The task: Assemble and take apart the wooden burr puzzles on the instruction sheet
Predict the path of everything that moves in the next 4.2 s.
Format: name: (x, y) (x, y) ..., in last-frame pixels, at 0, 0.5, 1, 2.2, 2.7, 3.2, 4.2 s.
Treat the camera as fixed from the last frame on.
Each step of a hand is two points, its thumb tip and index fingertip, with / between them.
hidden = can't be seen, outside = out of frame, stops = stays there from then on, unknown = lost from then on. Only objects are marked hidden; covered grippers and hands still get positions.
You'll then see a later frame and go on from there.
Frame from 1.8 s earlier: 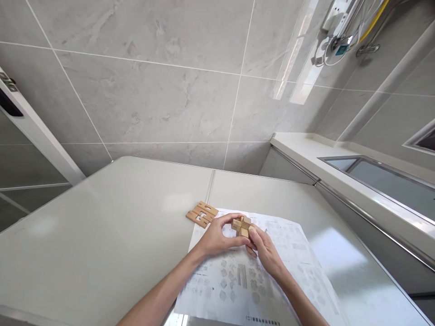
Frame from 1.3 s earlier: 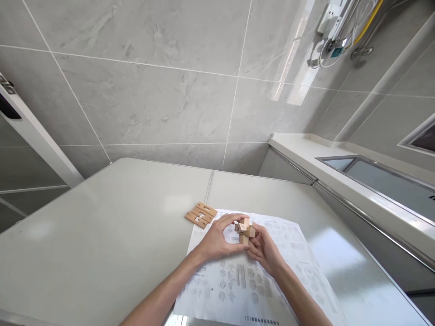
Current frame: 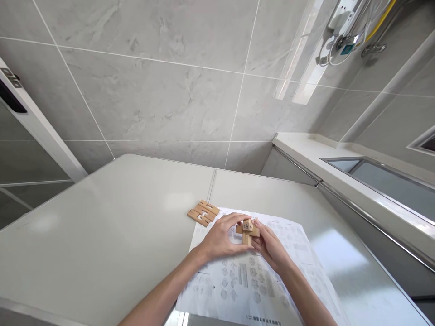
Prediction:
light wooden notched block: (247, 235) (247, 231) (244, 229) hidden (237, 228) (233, 210) (228, 228)
light wooden notched block: (247, 231) (240, 228) (237, 227) hidden hidden (235, 231) (235, 231)
light wooden notched block with round mark: (248, 225) (249, 226) (248, 225) (246, 220) (247, 220) (246, 217) (235, 222)
left hand: (254, 250)/(254, 219) (255, 247)/(251, 217) (253, 243)/(247, 216) (246, 228)/(244, 225) (248, 230)/(244, 236) (233, 214)/(228, 227) (241, 244)/(237, 215)
right hand: (255, 219)/(249, 231) (255, 220)/(250, 226) (254, 223)/(250, 226) (256, 218)/(249, 220) (254, 219)/(245, 215) (247, 222)/(247, 219) (243, 226)/(240, 227)

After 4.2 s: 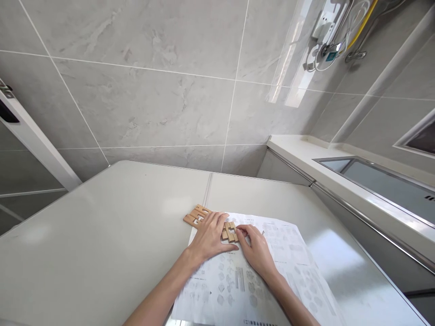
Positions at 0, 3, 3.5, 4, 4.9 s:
flat brown wooden slat with closed slot: (203, 209) (210, 210) (231, 221) (270, 266) (251, 226)
flat brown notched wooden slat: (190, 221) (207, 222) (230, 233) (258, 264) (244, 245)
flat brown notched wooden slat: (196, 215) (212, 217) (236, 228) (271, 263) (261, 275)
light wooden notched block: (224, 233) hidden (181, 245) stops
light wooden notched block: (231, 235) hidden (195, 237) stops
light wooden notched block with round mark: (231, 226) hidden (188, 241) stops
left hand: (238, 249)/(233, 219) (212, 221)/(206, 207) (232, 235)/(229, 217) (255, 284)/(258, 240) (236, 245)/(235, 251)

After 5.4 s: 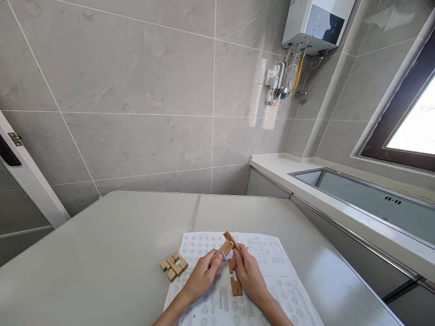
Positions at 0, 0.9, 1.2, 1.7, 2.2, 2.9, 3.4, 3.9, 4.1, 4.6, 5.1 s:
flat brown wooden slat with closed slot: (232, 243) (227, 244) (228, 246) (221, 250) (223, 254) (221, 255) (219, 247) (216, 245) stops
flat brown notched wooden slat: (223, 251) (222, 254) (222, 253) (223, 251) (225, 253) (225, 254) (218, 248) (216, 248) stops
flat brown notched wooden slat: (235, 279) (235, 279) (235, 279) (235, 279) (235, 279) (235, 279) (235, 279) (232, 290) (232, 290) (235, 288) (230, 280)
left hand: (223, 254)/(224, 266) (222, 255)/(221, 269) (221, 254)/(220, 267) (221, 253)/(219, 267) (224, 257)/(221, 272) (226, 259)/(221, 274) (218, 250)/(218, 265) (216, 247)/(222, 259) stops
right hand: (234, 250)/(229, 254) (233, 256)/(226, 239) (233, 257)/(226, 238) (227, 264)/(217, 245) (228, 264)/(218, 245) (228, 264)/(216, 250) (233, 259)/(230, 250) (233, 274)/(229, 269) (233, 275)/(229, 271) (238, 268)/(234, 265) (228, 261)/(227, 258)

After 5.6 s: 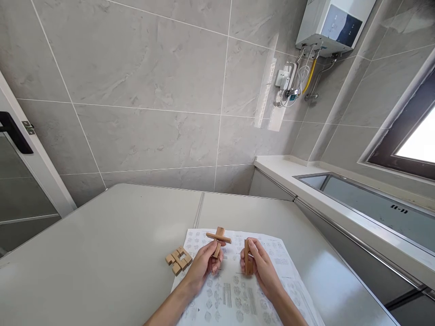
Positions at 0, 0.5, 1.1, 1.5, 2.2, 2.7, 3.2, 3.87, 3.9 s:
flat brown wooden slat with closed slot: (219, 238) (216, 236) (222, 242) (226, 248) (227, 252) stops
flat brown notched wooden slat: (218, 241) (216, 238) (222, 244) (226, 251) (229, 256) (228, 257) (228, 254) (229, 258) (229, 258)
flat brown notched wooden slat: (248, 258) (252, 246) (243, 245) (243, 247) (241, 253) (240, 252) (239, 250) (230, 251) (230, 252)
left hand: (219, 239)/(224, 249) (216, 239)/(223, 243) (224, 247)/(227, 252) (228, 253)/(231, 260) (230, 259)/(233, 269) (230, 262)/(234, 270) (228, 260)/(230, 269) (230, 263)/(229, 273) (230, 263)/(229, 274)
right hand: (250, 240)/(244, 249) (252, 238)/(246, 246) (246, 241)/(243, 251) (246, 245)/(237, 245) (242, 249)/(230, 249) (242, 249)/(233, 253) (245, 249)/(234, 250) (238, 253)/(234, 257) (238, 253)/(233, 257)

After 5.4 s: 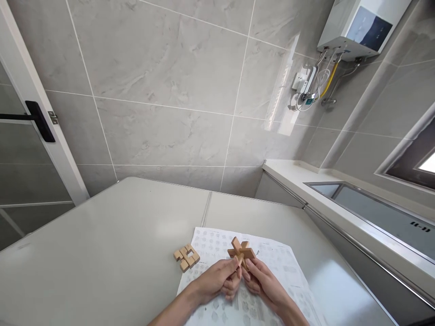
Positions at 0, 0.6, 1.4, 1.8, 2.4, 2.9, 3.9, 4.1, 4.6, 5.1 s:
flat brown wooden slat with closed slot: (241, 253) (262, 237) (287, 243) stops
flat brown notched wooden slat: (241, 255) (262, 237) (286, 242) stops
flat brown notched wooden slat: (240, 251) (262, 237) (285, 241) (288, 244) stops
light wooden notched block: (181, 260) (181, 260) (181, 260) (181, 260) (186, 260) (189, 257) (225, 263) (225, 262) (222, 259) (225, 261)
light wooden notched block: (193, 253) (193, 253) (193, 253) (193, 253) (196, 249) (197, 247) (239, 269) (239, 269) (239, 270) (246, 265)
light wooden notched block with round mark: (187, 256) (187, 256) (187, 256) (187, 256) (190, 253) (192, 251) (232, 268) stops
left hand: (239, 255)/(238, 280) (233, 244)/(233, 263) (236, 247)/(233, 264) (247, 267)/(235, 274) (197, 258)/(189, 241) (200, 256)/(193, 240) (224, 279)/(228, 255) (224, 277)/(227, 254) (226, 275)/(225, 250) (233, 278)/(228, 253)
right hand: (247, 258)/(248, 276) (263, 248)/(262, 249) (282, 242)/(282, 243) (266, 241)/(266, 249) (245, 251)/(245, 260) (244, 251)/(244, 260) (243, 257)/(242, 258) (242, 261)/(240, 260) (241, 288)/(235, 258) (239, 278)/(241, 260)

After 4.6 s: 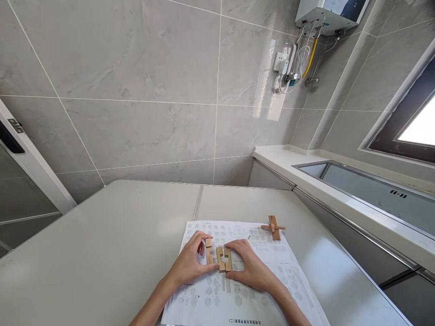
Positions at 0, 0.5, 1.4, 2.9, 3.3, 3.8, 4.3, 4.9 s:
light wooden notched block: (209, 252) (212, 253) (219, 258) (220, 263) (214, 250) (206, 243) (210, 245) (216, 250)
light wooden notched block: (228, 259) (234, 253) (222, 257) (221, 256) (213, 245) (207, 238) (210, 240) (215, 246)
light wooden notched block with round mark: (220, 259) (220, 259) hidden hidden hidden (222, 264) (228, 244) (227, 247)
left hand: (215, 266)/(213, 242) (222, 268)/(216, 244) (230, 276)/(224, 250) (232, 283)/(226, 256) (227, 264)/(219, 242) (220, 248)/(211, 236) (223, 253)/(215, 239) (228, 265)/(220, 241)
right hand: (230, 275)/(224, 248) (227, 267)/(229, 249) (226, 259)/(230, 258) (225, 257)/(228, 257) (228, 250)/(227, 247) (221, 271)/(223, 267) (226, 252)/(225, 248) (234, 241)/(226, 252)

